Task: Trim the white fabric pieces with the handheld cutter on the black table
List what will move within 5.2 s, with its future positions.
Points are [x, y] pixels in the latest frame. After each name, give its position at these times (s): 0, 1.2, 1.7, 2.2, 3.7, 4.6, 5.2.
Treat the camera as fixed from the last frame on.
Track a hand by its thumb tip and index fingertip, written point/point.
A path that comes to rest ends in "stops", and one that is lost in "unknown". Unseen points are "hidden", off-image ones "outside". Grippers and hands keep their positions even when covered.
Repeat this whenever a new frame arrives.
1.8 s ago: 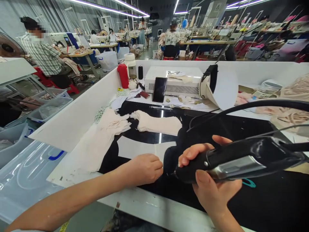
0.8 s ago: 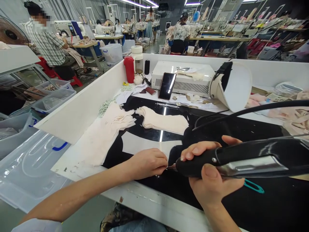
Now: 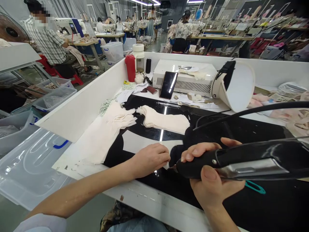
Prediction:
black handheld electric cutter: [245, 162] [240, 162] [239, 162] [241, 159] [240, 158] [285, 152] [285, 154]
white fabric piece: [149, 142] [149, 144] [149, 144] [149, 145] [149, 144] [140, 153] [140, 152]
left hand: [168, 162]/[167, 162] [165, 171]/[168, 165] [165, 170]/[167, 164] [164, 169]/[167, 164] [164, 169]/[167, 163] [177, 176]/[183, 169] [176, 173]/[179, 169]
right hand: [199, 161]/[224, 140] [201, 160]/[223, 142] [202, 161]/[223, 141] [206, 155]/[229, 138] [196, 156]/[218, 140] [226, 148]/[252, 136] [226, 150]/[250, 136]

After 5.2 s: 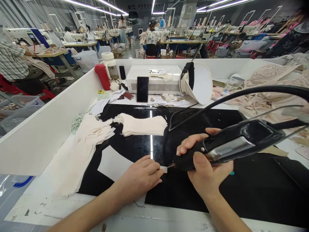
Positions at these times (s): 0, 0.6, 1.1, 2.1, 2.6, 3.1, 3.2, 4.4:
black handheld electric cutter: [231, 144] [233, 150] [232, 153] [233, 159] [234, 166] [221, 154] [219, 154] [226, 166]
left hand: [162, 178]/[164, 173] [162, 179]/[164, 173] [159, 181]/[162, 175] [153, 182]/[159, 181] [152, 180]/[162, 179] [154, 183]/[162, 179] stops
right hand: [190, 149]/[207, 132] [193, 153]/[208, 135] [192, 157]/[208, 139] [195, 160]/[212, 142] [196, 165]/[215, 146] [186, 158]/[201, 139] [185, 159]/[199, 140] [188, 171]/[200, 148]

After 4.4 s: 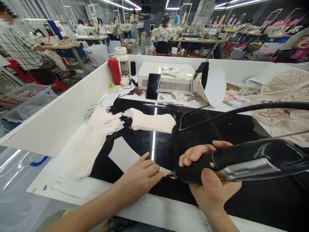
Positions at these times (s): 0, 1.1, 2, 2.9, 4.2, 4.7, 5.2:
black handheld electric cutter: [240, 162] [249, 172] [243, 189] [228, 159] [224, 163] [214, 152] [209, 149]
white fabric piece: [132, 159] [133, 159] [137, 165] stops
left hand: [157, 176]/[164, 174] [147, 174]/[157, 170] [167, 208]/[165, 176] [167, 209]/[166, 175] [159, 203]/[159, 177] [157, 201]/[159, 176] [162, 203]/[159, 177]
right hand: [199, 164]/[213, 144] [204, 168]/[226, 150] [207, 181]/[228, 161] [193, 159]/[210, 142] [185, 164]/[201, 145] [177, 154]/[192, 140] [172, 149]/[184, 138]

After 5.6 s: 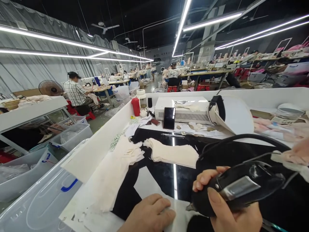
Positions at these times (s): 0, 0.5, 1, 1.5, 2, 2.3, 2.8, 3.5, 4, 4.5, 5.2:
black handheld electric cutter: [238, 188] [297, 214] [290, 216] [289, 221] [288, 223] [287, 222] [281, 222] [257, 196] [250, 187] [267, 218] [270, 217]
white fabric piece: [157, 192] [167, 202] [164, 202] [163, 199] [163, 198] [162, 198] [162, 199] [161, 200] [161, 200] [166, 220] [169, 221]
left hand: [170, 215]/[174, 214] [167, 217]/[175, 204] outside outside/[197, 231] [190, 231]/[194, 226] outside/[194, 225] outside/[197, 226] outside/[197, 228] outside/[197, 227] outside outside/[196, 231]
right hand: [206, 184]/[218, 174] [240, 204]/[255, 190] [233, 209]/[247, 192] [232, 211]/[245, 193] [234, 212]/[247, 193] [236, 216]/[249, 194] [236, 213]/[249, 191] [219, 192]/[234, 178] [214, 183]/[228, 172] [228, 207]/[242, 190] [227, 209]/[242, 190]

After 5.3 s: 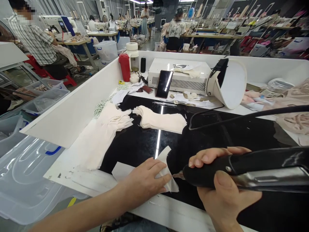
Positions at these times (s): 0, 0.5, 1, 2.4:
black handheld electric cutter: [252, 170] [245, 160] [243, 161] [241, 159]
white fabric piece: [151, 171] [152, 171] [156, 178] [157, 183]
left hand: [168, 189]/[171, 175] [167, 190]/[171, 177] [175, 215]/[174, 180] [164, 191]/[167, 173]
right hand: [213, 165]/[230, 149] [205, 154]/[225, 143] [201, 154]/[217, 142] [203, 153]/[222, 141]

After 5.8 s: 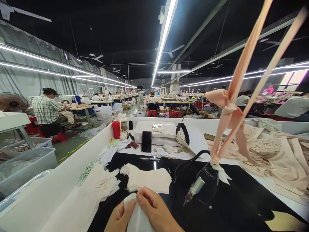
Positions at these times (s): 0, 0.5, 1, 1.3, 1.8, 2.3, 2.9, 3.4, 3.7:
white fabric piece: [138, 216] [137, 217] [136, 218] [136, 219] [139, 223] [140, 219] [142, 214] [146, 199] [148, 176]
right hand: [137, 194]/[139, 204] [137, 195]/[136, 201] [135, 201]/[136, 200] [136, 205]/[136, 201] [137, 204]/[138, 201] [137, 204]/[139, 204] [144, 205]/[145, 207] [156, 196]/[157, 196] [161, 174]/[161, 172]

